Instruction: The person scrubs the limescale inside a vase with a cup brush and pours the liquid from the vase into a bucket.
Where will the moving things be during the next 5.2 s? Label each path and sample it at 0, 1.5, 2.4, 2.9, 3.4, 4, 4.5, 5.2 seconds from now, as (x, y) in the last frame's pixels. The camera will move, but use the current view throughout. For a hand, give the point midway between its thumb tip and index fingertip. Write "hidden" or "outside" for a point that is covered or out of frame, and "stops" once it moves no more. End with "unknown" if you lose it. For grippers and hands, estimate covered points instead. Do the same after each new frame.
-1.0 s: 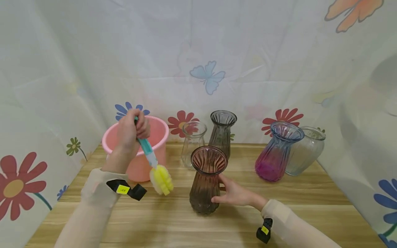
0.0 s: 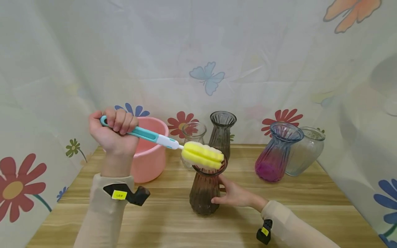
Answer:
yellow sponge cup brush with teal handle: (167, 142) (205, 158) (206, 171) (203, 153) (206, 169) (206, 177) (206, 168) (206, 165)
left hand: (114, 118) (208, 120) (211, 137) (204, 110) (211, 132) (213, 142) (216, 130) (213, 127)

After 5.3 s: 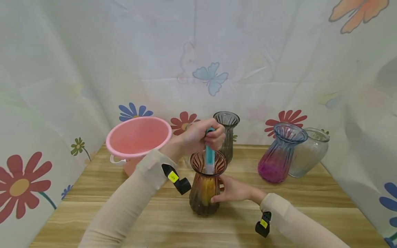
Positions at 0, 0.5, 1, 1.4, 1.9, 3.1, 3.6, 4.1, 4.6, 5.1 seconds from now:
yellow sponge cup brush with teal handle: (210, 169) (210, 177) (210, 177) (210, 159) (210, 165) (211, 178) (209, 158) (209, 170) (209, 178) (210, 176)
left hand: (216, 132) (219, 143) (220, 142) (220, 119) (217, 126) (218, 142) (215, 120) (213, 134) (216, 143) (218, 140)

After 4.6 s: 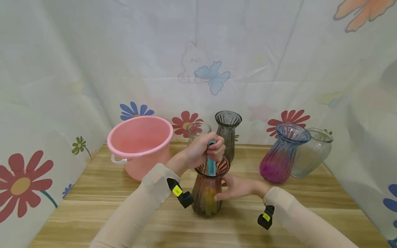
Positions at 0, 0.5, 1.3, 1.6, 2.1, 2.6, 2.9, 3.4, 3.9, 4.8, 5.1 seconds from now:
yellow sponge cup brush with teal handle: (211, 178) (211, 175) (211, 165) (211, 178) (210, 177) (211, 171) (207, 160) (202, 153) (192, 142) (134, 143) (140, 160)
left hand: (218, 142) (220, 140) (215, 125) (217, 141) (217, 142) (219, 133) (210, 119) (195, 109) (169, 96) (81, 106) (143, 117)

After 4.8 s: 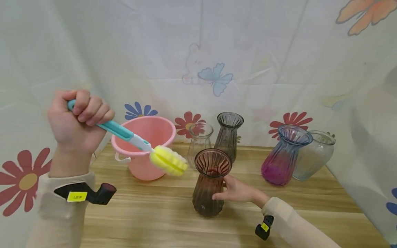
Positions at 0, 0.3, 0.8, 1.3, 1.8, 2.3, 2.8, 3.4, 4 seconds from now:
yellow sponge cup brush with teal handle: (138, 141) (143, 159) (145, 179) (154, 184) (155, 188) stops
red-brown ribbed glass vase: (210, 185) (210, 185) (210, 185) (210, 185) (210, 185) (210, 185) (210, 185) (210, 184) (204, 177)
left hand: (89, 104) (147, 116) (181, 147) (195, 161) (193, 169) (193, 171) (193, 163) (141, 133) (119, 135)
right hand: (212, 182) (212, 182) (212, 182) (212, 182) (212, 183) (214, 181) (214, 180) (211, 179) (207, 172)

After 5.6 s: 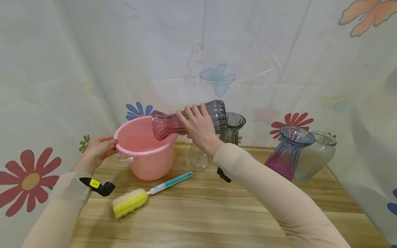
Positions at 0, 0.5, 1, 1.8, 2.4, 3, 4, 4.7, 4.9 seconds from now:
red-brown ribbed glass vase: (190, 121) (189, 121) (189, 120) (191, 140) (205, 164) (213, 168) (238, 165) (253, 154) (254, 152)
left hand: (122, 138) (122, 138) (123, 130) (190, 149) (204, 168) (212, 171) (218, 172) (207, 176) (208, 176)
right hand: (187, 124) (185, 125) (185, 121) (195, 136) (208, 161) (216, 163) (238, 159) (257, 152) (259, 149)

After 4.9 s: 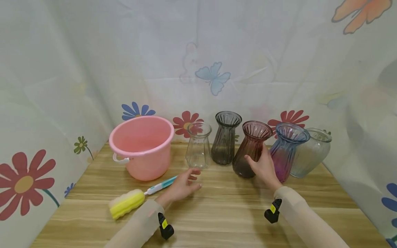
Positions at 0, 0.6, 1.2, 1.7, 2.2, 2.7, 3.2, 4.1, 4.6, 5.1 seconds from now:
blue and magenta glass vase: (283, 154) (283, 154) (282, 154) (282, 154) (281, 163) (263, 171) (231, 174) (209, 176) stops
left hand: (205, 175) (204, 176) (204, 178) (204, 180) (209, 180) (220, 178) (225, 172) (210, 175) (198, 173) (194, 174)
right hand: (256, 147) (265, 150) (289, 145) (286, 145) (284, 151) (265, 160) (232, 164) (211, 167) (215, 166) (217, 174)

